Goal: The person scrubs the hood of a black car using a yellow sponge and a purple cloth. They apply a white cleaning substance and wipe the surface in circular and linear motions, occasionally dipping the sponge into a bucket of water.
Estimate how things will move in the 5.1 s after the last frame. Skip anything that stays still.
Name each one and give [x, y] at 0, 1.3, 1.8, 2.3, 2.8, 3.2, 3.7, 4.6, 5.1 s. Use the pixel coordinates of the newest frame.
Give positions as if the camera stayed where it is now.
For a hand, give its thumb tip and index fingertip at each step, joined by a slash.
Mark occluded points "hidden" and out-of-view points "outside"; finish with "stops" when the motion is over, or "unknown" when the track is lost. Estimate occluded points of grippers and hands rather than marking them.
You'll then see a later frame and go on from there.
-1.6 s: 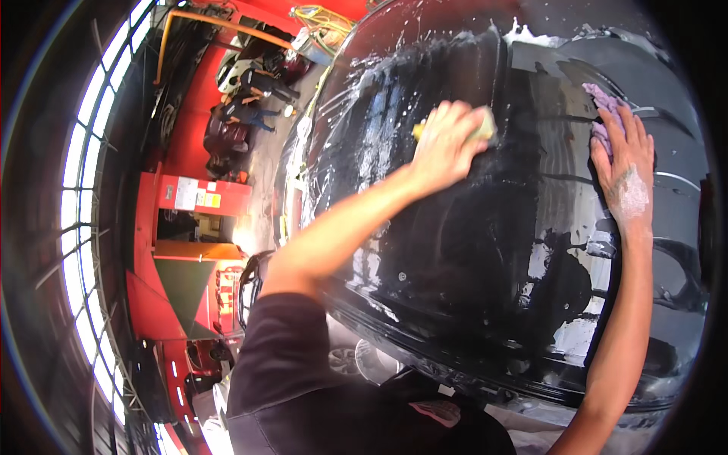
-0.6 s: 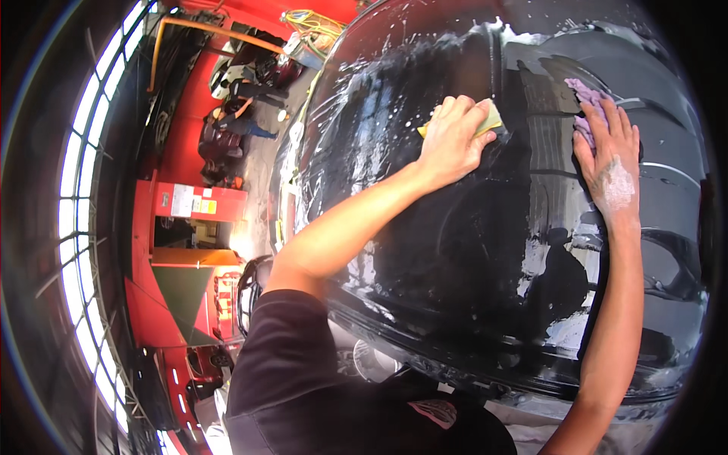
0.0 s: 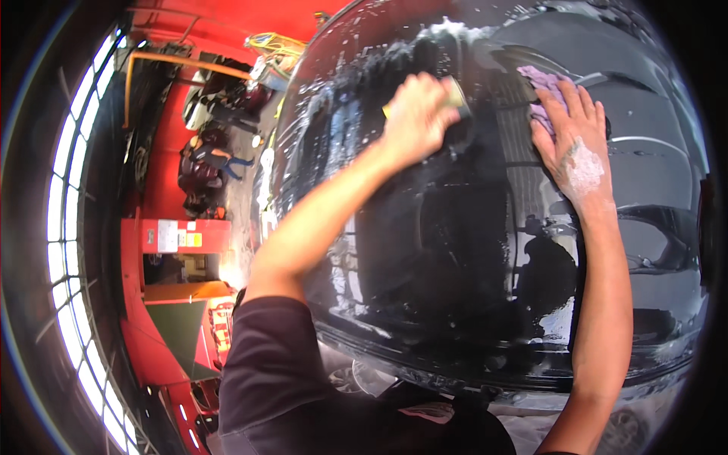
yellow sponge: [438, 96] [474, 59] [483, 51] [488, 44] [485, 37] [474, 22] [459, 20] [452, 95] [455, 86]
left hand: [454, 116]/[449, 91] [492, 73]/[482, 54] [501, 60]/[490, 41] [504, 55]/[492, 40] [498, 44]/[488, 29] [492, 26]/[482, 12] [480, 21]/[469, 13] [457, 112]/[454, 88] [461, 103]/[450, 85]

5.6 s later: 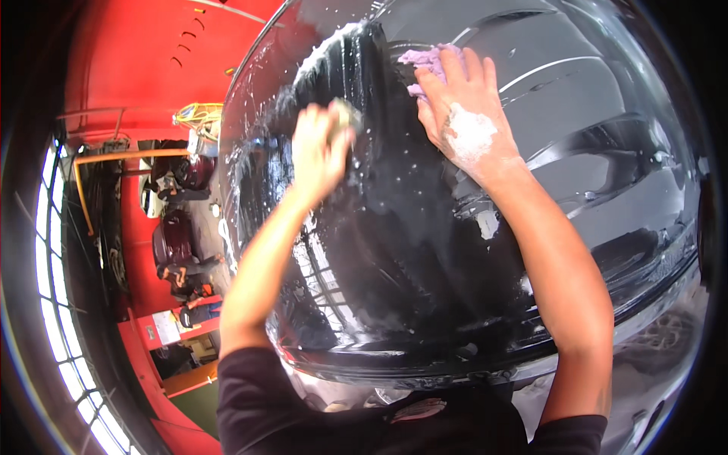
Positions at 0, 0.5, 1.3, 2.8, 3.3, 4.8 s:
yellow sponge: [340, 116] [354, 108] [374, 51] [311, 75] [303, 82] [279, 95]
purple cloth: [427, 67] [428, 67] [442, 64] stops
left hand: [350, 131]/[341, 112] [364, 123]/[353, 105] [392, 59]/[384, 42] [323, 79]/[313, 71] [312, 86]/[301, 78] [287, 93]/[276, 91]
right hand: [430, 99]/[430, 72] [428, 99]/[427, 72] [440, 95]/[440, 71] [441, 93]/[439, 64] stops

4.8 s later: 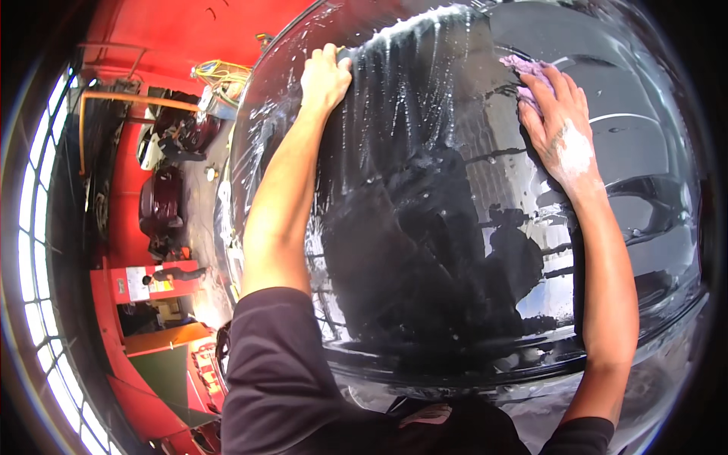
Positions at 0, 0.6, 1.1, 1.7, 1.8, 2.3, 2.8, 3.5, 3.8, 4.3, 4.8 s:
yellow sponge: [338, 60] [355, 79] [369, 75] [384, 122] [364, 135] [377, 120] [391, 122] [403, 31] [411, 83] [449, 77] [460, 99]
left hand: [347, 61]/[335, 56] [365, 84]/[355, 76] [380, 81]/[371, 71] [393, 136]/[386, 118] [372, 151]/[363, 133] [382, 133]/[377, 109] [395, 133]/[391, 111] [412, 34]/[401, 24] [420, 98]/[412, 79] [454, 98]/[452, 75] [462, 116]/[462, 89]

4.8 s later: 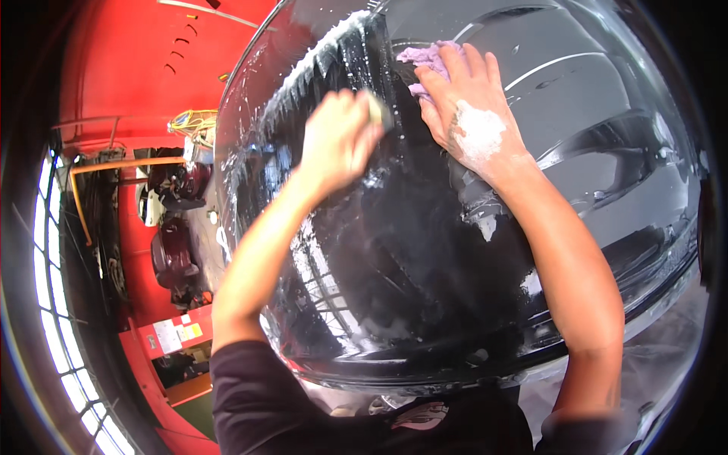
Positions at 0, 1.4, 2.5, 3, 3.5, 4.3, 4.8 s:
yellow sponge: [372, 111] [292, 191] [278, 234] [276, 220] [263, 213] [238, 204] [244, 207]
purple cloth: [425, 64] [449, 58] [442, 60] [453, 56] [463, 49] [439, 50] [453, 44]
left hand: [379, 127]/[371, 101] [305, 203]/[294, 190] [289, 242]/[277, 229] [288, 228]/[276, 220] [271, 215]/[266, 211] [244, 203]/[236, 200] [250, 209]/[244, 205]
right hand: [430, 97]/[426, 66] [460, 85]/[451, 55] [453, 81]/[443, 51] [466, 77]/[457, 47] [477, 70]/[470, 40] [449, 74]/[443, 43] [463, 71]/[457, 40]

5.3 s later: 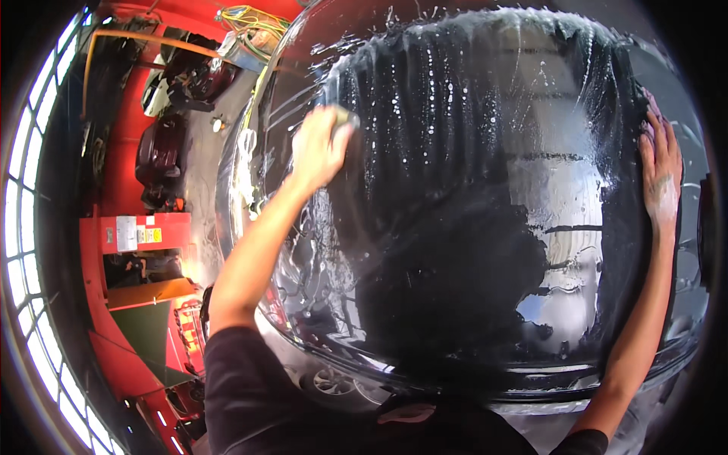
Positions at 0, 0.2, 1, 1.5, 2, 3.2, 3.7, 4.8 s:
yellow sponge: [341, 121] [344, 75] [347, 136] [354, 141] [362, 144] [361, 45] [372, 42] [400, 38]
purple cloth: [650, 114] [645, 110] [649, 112] [650, 112] [651, 115] [640, 107] stops
left hand: [352, 129]/[343, 120] [350, 78]/[339, 74] [357, 145]/[347, 133] [363, 150]/[354, 136] [371, 157]/[363, 140] [370, 48]/[355, 42] [381, 44]/[362, 39] [408, 42]/[392, 37]
right hand: [648, 137]/[653, 114] [642, 131]/[647, 109] [647, 133]/[653, 110] [648, 133]/[654, 110] [648, 136]/[654, 114] [634, 127]/[640, 103] stops

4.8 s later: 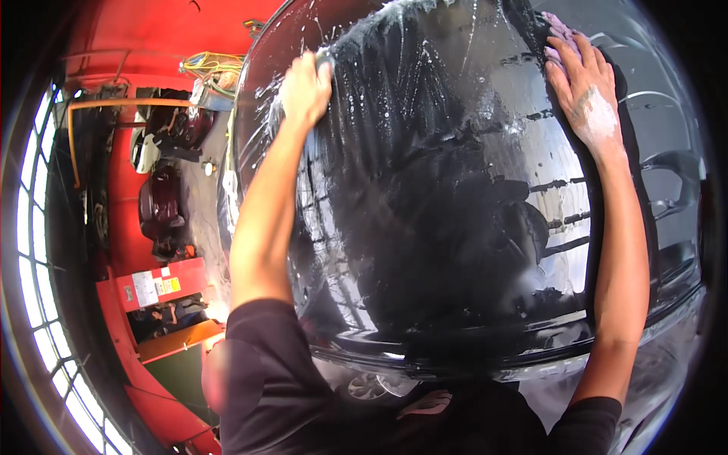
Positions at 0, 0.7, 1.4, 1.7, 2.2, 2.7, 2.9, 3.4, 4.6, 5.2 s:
yellow sponge: [321, 63] [350, 158] [354, 65] [378, 132] [393, 117] [394, 93] [378, 84] [346, 269] [347, 318] [318, 318]
purple cloth: [560, 38] [568, 44] [565, 41] [572, 45] [572, 46] [572, 44] [560, 39] [576, 39] [636, 189] [335, 302]
left hand: [327, 65]/[315, 63] [361, 162]/[350, 150] [366, 72]/[356, 63] [388, 144]/[376, 125] [402, 131]/[391, 113] [404, 105]/[394, 92] [390, 97]/[377, 81] [358, 282]/[334, 264] [362, 322]/[337, 311] [332, 317]/[308, 302]
right hand: [555, 65]/[556, 36] [563, 69]/[566, 42] [558, 67]/[560, 39] [563, 70]/[568, 44] [564, 70]/[568, 45] [564, 71]/[568, 44] [553, 66]/[556, 39] [563, 50]/[570, 23] [602, 193]/[626, 169] [336, 338]/[333, 306]

